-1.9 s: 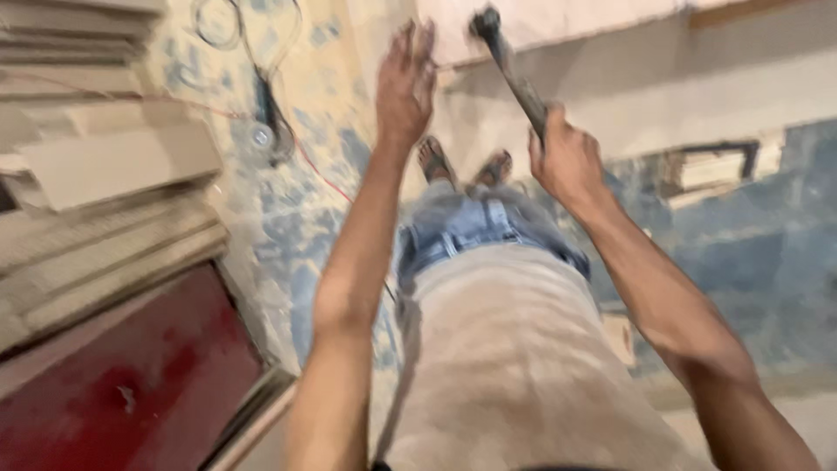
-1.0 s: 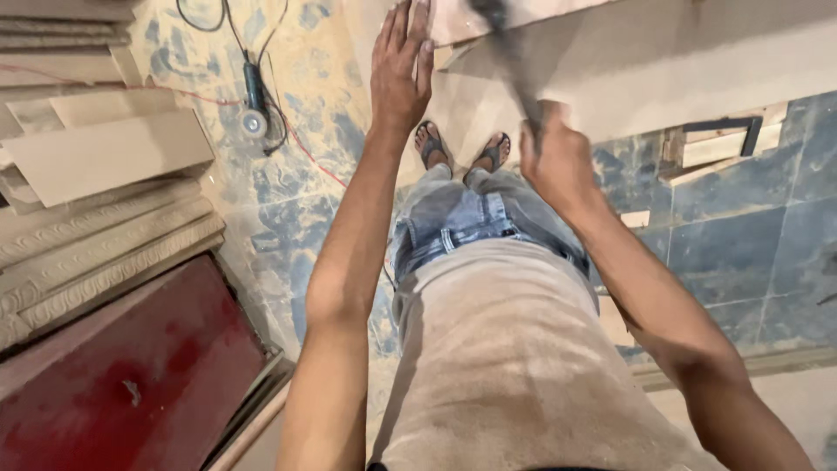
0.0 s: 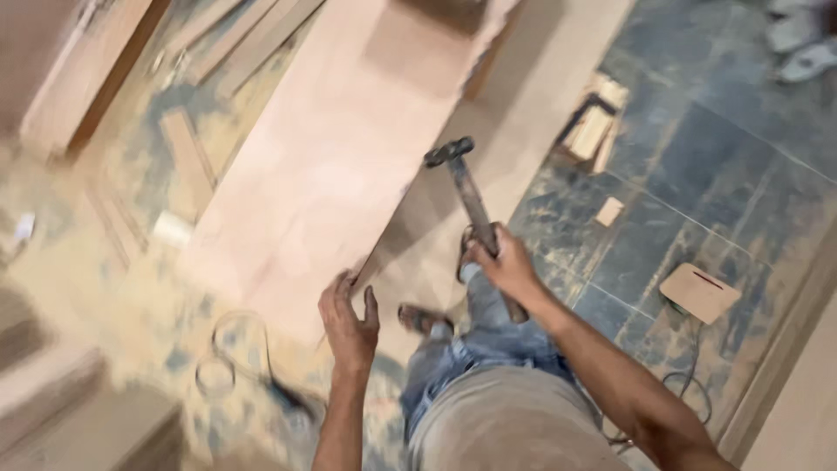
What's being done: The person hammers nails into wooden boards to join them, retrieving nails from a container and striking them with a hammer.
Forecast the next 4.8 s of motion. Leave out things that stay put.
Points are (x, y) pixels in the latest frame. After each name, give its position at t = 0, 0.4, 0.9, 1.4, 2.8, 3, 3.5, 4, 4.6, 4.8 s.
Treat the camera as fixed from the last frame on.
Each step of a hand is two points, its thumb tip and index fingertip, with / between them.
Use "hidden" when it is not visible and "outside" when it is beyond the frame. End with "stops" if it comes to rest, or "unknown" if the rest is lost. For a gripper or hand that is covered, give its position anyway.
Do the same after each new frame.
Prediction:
ball-peen hammer: (473, 212) (560, 127) (616, 90) (548, 135) (362, 245) (351, 247) (282, 267) (293, 276) (295, 255) (326, 259)
left hand: (367, 281)/(351, 267) outside (411, 16)/(400, 5) (412, 38)/(412, 27) (265, 274)/(257, 273) (268, 275)/(259, 274) stops
right hand: (473, 241)/(478, 232) (548, 163)/(572, 139) (602, 111)/(615, 104) (524, 175)/(529, 178) (373, 274)/(371, 261) (370, 273)/(369, 256) (329, 283)/(328, 261) (334, 285)/(334, 266) (338, 277)/(338, 258) (339, 288)/(339, 268)

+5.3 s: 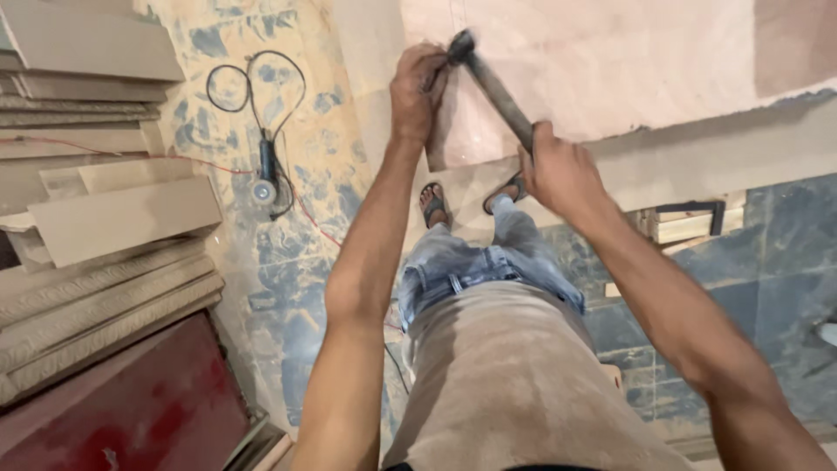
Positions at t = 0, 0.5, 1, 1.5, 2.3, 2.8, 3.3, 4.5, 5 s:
ball-peen hammer: (501, 101) (504, 93) (503, 84) (582, 84) (517, 84) (580, 99) (603, 129) (678, 130) outside
left hand: (447, 66)/(444, 56) (424, 92)/(381, 61) (423, 97)/(388, 67) (425, 97)/(385, 66) (382, 87)/(411, 65) (388, 85)/(414, 63) (386, 97)/(408, 76) (523, 89)/(520, 58) outside
right hand: (525, 140)/(539, 131) (521, 133)/(538, 125) (519, 146)/(536, 132) (535, 145)/(547, 131) (516, 148)/(532, 131) (526, 145)/(540, 133) (513, 158)/(526, 150) (635, 165)/(647, 163) outside

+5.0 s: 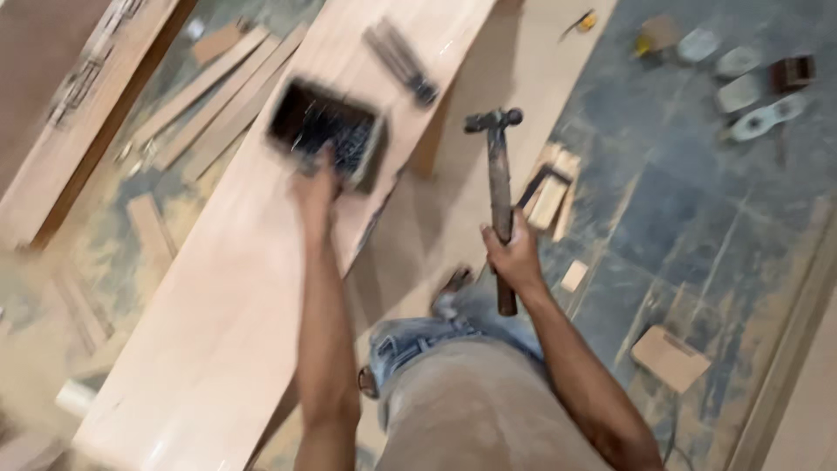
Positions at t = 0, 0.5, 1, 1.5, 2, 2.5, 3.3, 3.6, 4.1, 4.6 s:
ball-peen hammer: (500, 194) (620, 22) outside outside outside outside outside outside outside outside
wooden box of nails: (327, 131) (347, 26) outside outside outside stops
left hand: (326, 156)/(330, 178) (334, 51)/(343, 65) outside outside outside outside outside outside outside outside
right hand: (484, 227)/(496, 218) (602, 47)/(606, 44) outside outside outside outside outside outside outside outside

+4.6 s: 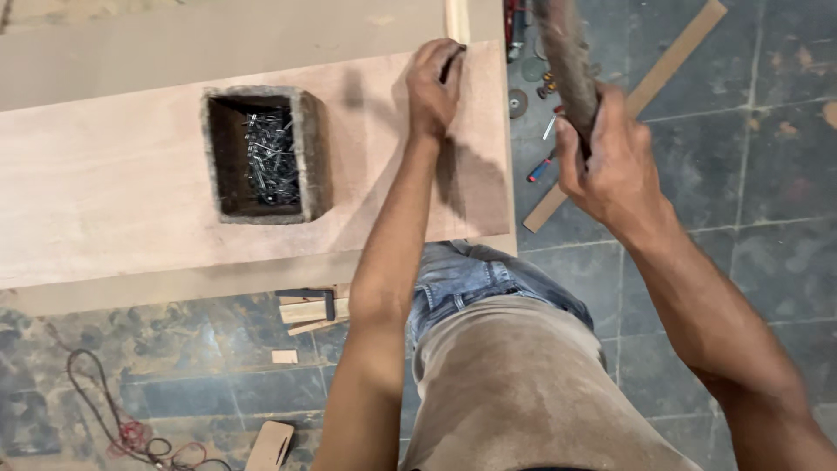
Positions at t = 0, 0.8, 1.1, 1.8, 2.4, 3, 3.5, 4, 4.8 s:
ball-peen hammer: (570, 68) (555, 76) (533, 80) (665, 87) (511, 104) (651, 91) (614, 101) (518, 110) (515, 117)
left hand: (459, 57)/(457, 48) (458, 66)/(458, 54) (461, 64)/(460, 53) (418, 120)/(418, 86) (421, 120)/(419, 89) (420, 121)/(419, 91) (419, 116)/(419, 82) (402, 123)/(399, 105) (276, 160)/(280, 157)
right hand: (554, 123)/(579, 95) (557, 140)/(579, 117) (553, 125)/(576, 110) (580, 137)/(595, 126) (533, 153)/(551, 131) (572, 156)/(583, 150) (552, 146)/(569, 130) (540, 143)/(564, 115) (535, 143)/(555, 124)

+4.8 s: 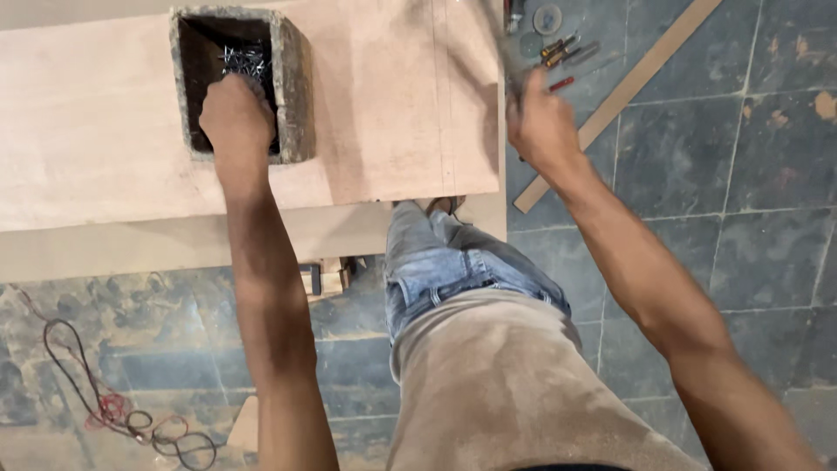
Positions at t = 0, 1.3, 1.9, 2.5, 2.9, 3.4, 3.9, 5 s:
ball-peen hammer: (507, 55) (545, 227) (557, 231) (516, 235) (509, 239) (516, 231) (515, 225) (649, 290)
left hand: (253, 98)/(257, 96) (453, 178)/(454, 168) (459, 181)/(458, 174) (461, 188)/(458, 180) (462, 188)/(459, 180) (460, 187)/(459, 181) (427, 214)/(433, 186) (419, 223)/(430, 193)
right hand: (526, 85)/(548, 64) (528, 235)/(537, 235) (546, 255)/(554, 250) (532, 282)/(552, 264) (534, 284)/(552, 266) (531, 282)/(548, 263) (529, 281)/(552, 266) (556, 303)/(569, 292)

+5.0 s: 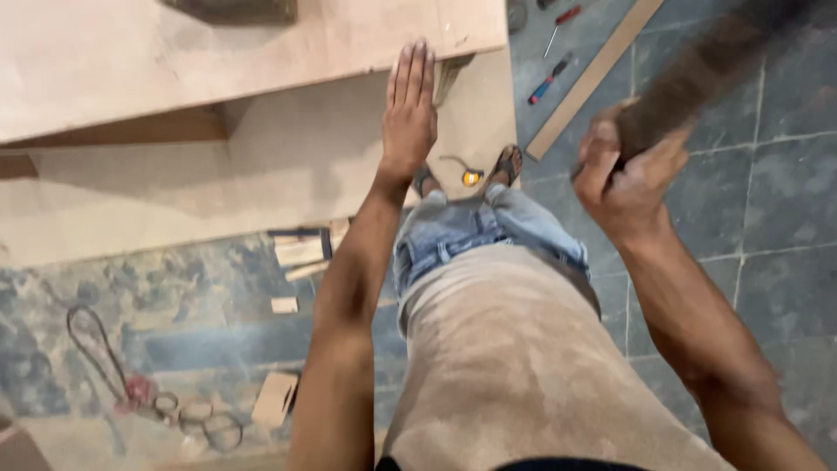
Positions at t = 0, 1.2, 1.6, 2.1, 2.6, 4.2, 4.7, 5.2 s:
ball-peen hammer: (700, 72) (529, 53) (548, 66) (626, 66) (702, 187) (517, 69) (524, 65) (525, 57)
left hand: (420, 102)/(428, 51) (419, 100)/(429, 49) (419, 102)/(429, 50) (420, 106)/(426, 53) (419, 105)/(427, 53) (368, 0)/outside (472, 57)/(441, 7) (418, 54)/outside
right hand: (583, 124)/(597, 112) (531, 132)/(549, 113) (554, 121)/(577, 108) (569, 137)/(592, 116) (557, 143)/(573, 126) (503, 105)/(510, 112) (510, 95)/(515, 97) (512, 89)/(519, 91)

